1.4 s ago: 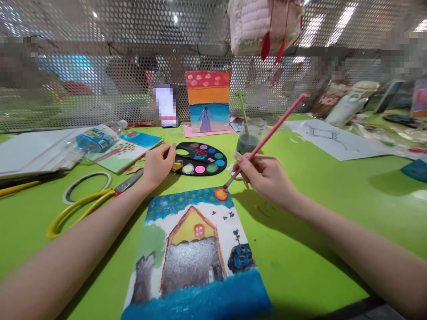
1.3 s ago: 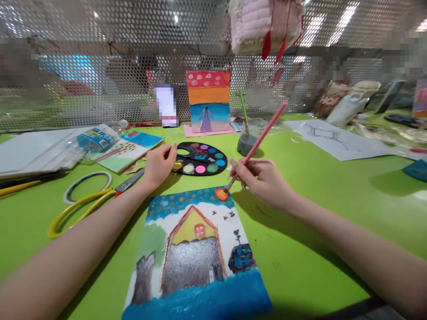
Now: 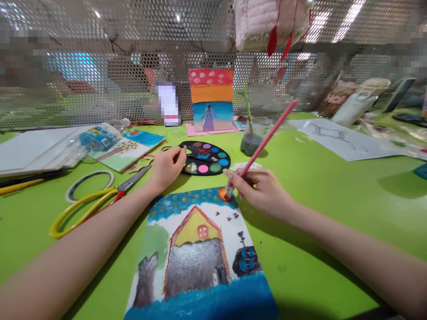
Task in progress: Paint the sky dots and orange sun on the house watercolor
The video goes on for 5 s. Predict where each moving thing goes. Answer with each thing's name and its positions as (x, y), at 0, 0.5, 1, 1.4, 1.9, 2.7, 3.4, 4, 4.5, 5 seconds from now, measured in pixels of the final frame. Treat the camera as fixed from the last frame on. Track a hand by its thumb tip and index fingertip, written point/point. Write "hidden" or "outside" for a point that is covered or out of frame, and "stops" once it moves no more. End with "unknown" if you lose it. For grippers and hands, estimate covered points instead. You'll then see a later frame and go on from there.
right hand: (226, 175)/(231, 191) (225, 173)/(226, 188) (229, 169)/(231, 187) (228, 170)/(232, 190) (229, 170)/(230, 188) (230, 163)/(234, 180) (230, 163)/(235, 181) (230, 162)/(235, 180) (232, 163)/(237, 182) (234, 160)/(239, 178)

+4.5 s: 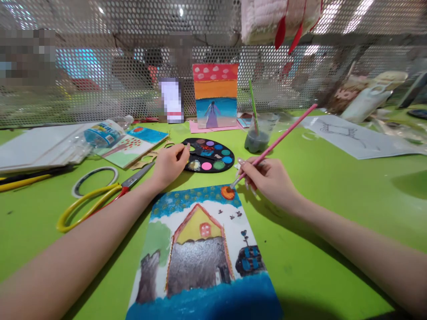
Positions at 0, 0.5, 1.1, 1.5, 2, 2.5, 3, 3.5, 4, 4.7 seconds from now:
pink paintbrush: (272, 147) (276, 143) (268, 150) (271, 144) (271, 146) (277, 141) (271, 147) (278, 142) (276, 143) (285, 138)

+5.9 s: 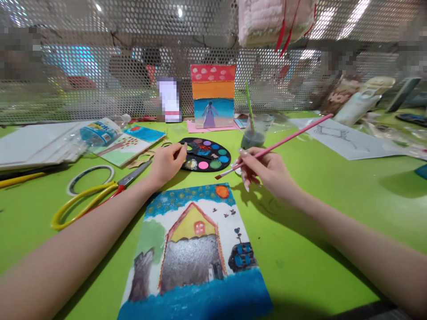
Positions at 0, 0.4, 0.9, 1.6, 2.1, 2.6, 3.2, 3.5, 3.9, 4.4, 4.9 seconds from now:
pink paintbrush: (274, 147) (261, 153) (258, 156) (265, 149) (260, 153) (269, 146) (267, 148) (267, 148) (264, 151) (269, 149) (263, 150)
left hand: (187, 147)/(179, 161) (187, 147)/(178, 160) (188, 147)/(179, 160) (187, 147)/(179, 160) (188, 147)/(179, 160) (187, 147)/(178, 160) (188, 147)/(178, 160) (187, 147)/(179, 160) (187, 147)/(179, 160) (185, 146)/(175, 159) (169, 121)/(171, 140)
right hand: (237, 151)/(239, 166) (238, 150)/(239, 170) (233, 154)/(238, 173) (235, 151)/(241, 171) (234, 152)/(240, 171) (239, 147)/(243, 168) (236, 150)/(240, 170) (238, 150)/(242, 172) (236, 153)/(240, 176) (241, 148)/(240, 169) (243, 143)/(238, 166)

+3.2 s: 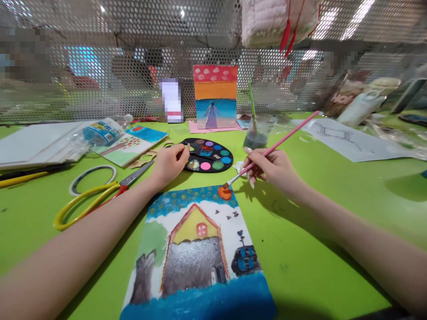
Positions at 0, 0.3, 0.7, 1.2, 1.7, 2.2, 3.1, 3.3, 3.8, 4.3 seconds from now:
pink paintbrush: (271, 149) (271, 149) (268, 152) (274, 150) (267, 152) (262, 164) (265, 166) stops
left hand: (190, 148)/(180, 161) (189, 148)/(181, 161) (189, 147)/(181, 161) (188, 147)/(177, 159) (172, 121)/(173, 141) (167, 178)/(163, 201) (160, 175)/(158, 194) stops
right hand: (240, 151)/(244, 171) (242, 151)/(245, 173) (239, 154)/(243, 177) (245, 149)/(243, 171) (247, 144)/(241, 167) (245, 154)/(241, 176) (252, 158)/(248, 176) (249, 160)/(248, 178) (258, 154)/(252, 175) (255, 156)/(251, 176)

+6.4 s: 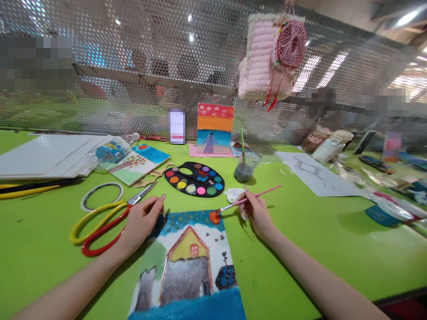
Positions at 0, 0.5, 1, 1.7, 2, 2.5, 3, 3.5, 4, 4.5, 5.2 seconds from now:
pink paintbrush: (249, 199) (247, 201) (251, 201) (246, 202) (253, 198) (251, 202) (247, 204) (255, 201) (252, 200) (238, 209) (242, 209)
right hand: (243, 190)/(239, 203) (239, 193)/(234, 206) (239, 194)/(235, 205) (239, 194)/(234, 202) (243, 193)/(238, 196) (240, 195)/(236, 200) (237, 198)/(231, 208) (241, 195)/(238, 205) (249, 193)/(239, 199) (236, 207)/(232, 210) (241, 196)/(239, 208)

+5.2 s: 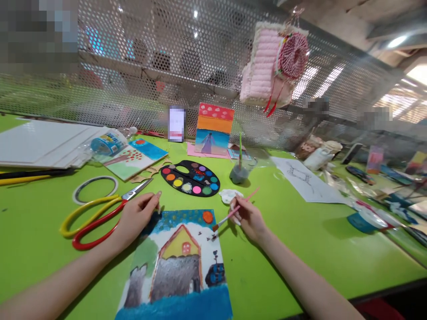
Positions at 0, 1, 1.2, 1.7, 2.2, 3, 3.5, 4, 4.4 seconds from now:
pink paintbrush: (236, 210) (278, 217) (284, 191) (267, 192) (265, 198) (261, 202) (259, 203) (277, 199) (264, 204)
left hand: (163, 195)/(157, 212) (163, 194)/(156, 212) (163, 194)/(157, 211) (163, 195)/(157, 210) (159, 198)/(156, 209) (220, 222)/(223, 213) (218, 215)/(223, 214) stops
right hand: (235, 197)/(233, 209) (253, 209)/(244, 212) (271, 183)/(262, 191) (254, 184)/(248, 195) (247, 192)/(243, 203) (243, 199)/(240, 211) (244, 198)/(244, 210) (263, 191)/(252, 196) (250, 200)/(245, 210)

